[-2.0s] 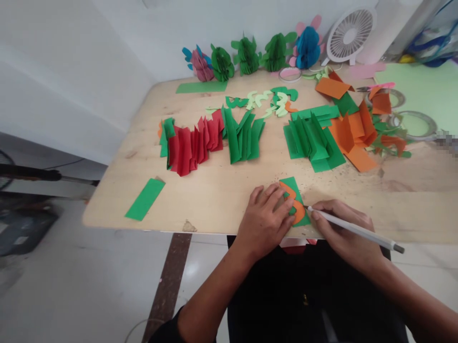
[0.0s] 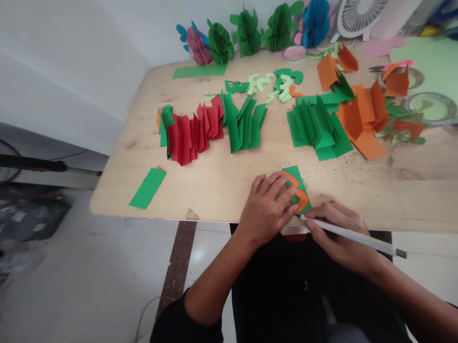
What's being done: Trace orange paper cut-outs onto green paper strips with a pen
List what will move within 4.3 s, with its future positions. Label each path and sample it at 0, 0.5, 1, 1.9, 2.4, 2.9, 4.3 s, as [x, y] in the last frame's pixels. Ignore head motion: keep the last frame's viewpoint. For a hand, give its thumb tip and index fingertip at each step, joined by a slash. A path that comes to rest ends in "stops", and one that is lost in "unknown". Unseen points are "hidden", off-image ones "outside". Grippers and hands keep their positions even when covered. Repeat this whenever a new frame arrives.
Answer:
white pen: [351, 234] [350, 235] [353, 235] [350, 237] [355, 237] [363, 232] [353, 226]
right hand: [310, 218]/[307, 222] [308, 218]/[307, 222] [311, 217]/[310, 221] [309, 219]/[306, 222] [312, 218]/[311, 222] [320, 212]/[320, 216] [318, 205]/[316, 207]

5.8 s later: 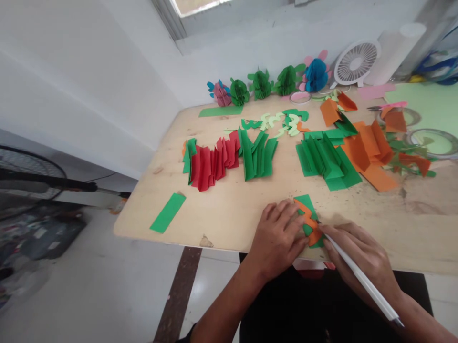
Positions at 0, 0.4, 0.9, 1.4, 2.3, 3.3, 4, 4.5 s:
white pen: [359, 275] [360, 274] [360, 275] [360, 274] [367, 259] [338, 218] [340, 224] [346, 229]
left hand: [309, 238]/[306, 222] [301, 248]/[306, 224] [297, 248]/[304, 222] [295, 243]/[300, 222] stops
right hand: [328, 242]/[316, 229] [328, 241]/[318, 229] [328, 241]/[316, 227] [328, 241]/[316, 227] [327, 234]/[316, 225] [305, 210]/[303, 208] [307, 213]/[303, 211] [310, 217]/[307, 214]

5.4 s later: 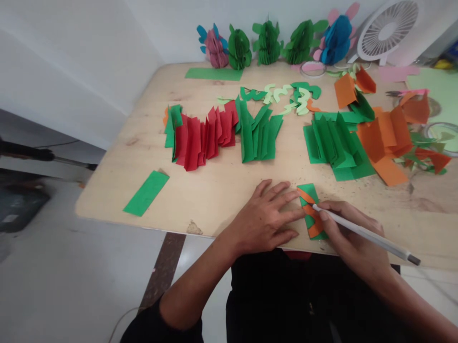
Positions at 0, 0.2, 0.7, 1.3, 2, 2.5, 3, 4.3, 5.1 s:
white pen: [364, 232] [364, 233] [366, 227] [360, 226] [367, 227] [363, 225] [361, 267] [377, 260] [361, 246]
right hand: [322, 213]/[318, 210] [322, 213]/[319, 210] [321, 212]/[317, 210] [316, 213]/[312, 210] [323, 210]/[319, 210] [321, 211]/[317, 208] [329, 235]/[319, 223] [333, 234]/[322, 223] [321, 228]/[315, 222]

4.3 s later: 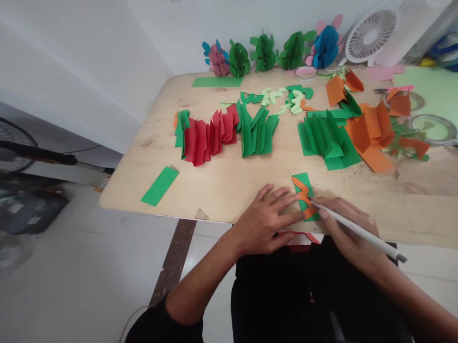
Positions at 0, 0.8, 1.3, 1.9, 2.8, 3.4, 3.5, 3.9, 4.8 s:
white pen: [356, 229] [345, 220] [344, 222] [350, 225] [357, 231] [352, 235] [351, 236] [352, 239] [353, 224]
right hand: [320, 212]/[311, 203] [311, 208]/[306, 204] [311, 208]/[306, 205] [315, 209]/[311, 208] [321, 213]/[316, 211] [319, 215]/[311, 206] [319, 217]/[311, 206] [319, 217]/[311, 207] [314, 216]/[310, 216]

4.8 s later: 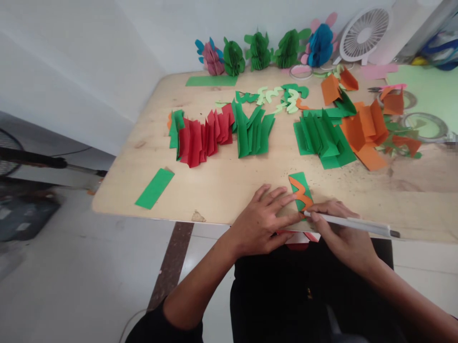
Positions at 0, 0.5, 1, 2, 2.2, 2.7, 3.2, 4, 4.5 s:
right hand: [311, 215]/[307, 215] [313, 214]/[309, 215] [317, 210]/[313, 211] [317, 208]/[314, 208] [317, 208]/[314, 208] [318, 208]/[315, 210] [318, 208]/[315, 209] [317, 209]/[315, 210] [313, 211]/[311, 215]

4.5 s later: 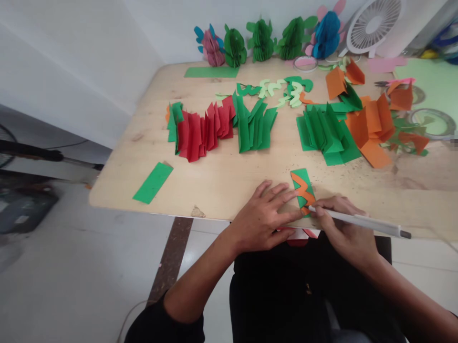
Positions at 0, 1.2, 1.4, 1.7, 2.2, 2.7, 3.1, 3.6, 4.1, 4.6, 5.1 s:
white pen: [358, 220] [365, 221] [360, 223] [357, 223] [353, 222] [327, 210] [356, 213] [356, 216] [358, 217] [355, 218] [356, 220]
orange zigzag paper cut-out: [303, 193] [305, 194] [305, 194] [306, 196] [308, 202] [309, 203] [335, 202] [335, 203] [339, 206] stops
green paper strip: [304, 192] [308, 194] [308, 194] [308, 194] [308, 194] [308, 194] [308, 194] [305, 193] [304, 188] [269, 158] [242, 134]
left hand: [295, 232]/[305, 215] [295, 217]/[299, 204] [298, 200]/[299, 194] [303, 200]/[301, 195] [301, 201]/[302, 198] [303, 201]/[303, 202] [296, 202]/[299, 194] [302, 215]/[303, 215] [298, 210]/[302, 219] [237, 181]/[240, 177] [248, 154]/[250, 151]
right hand: [316, 209]/[314, 212] [334, 201]/[326, 192] [334, 202]/[325, 193] [334, 203]/[324, 194] [335, 204]/[324, 194] [316, 197]/[309, 186] [342, 193]/[337, 185] [341, 198]/[340, 188] [347, 199]/[343, 188] stops

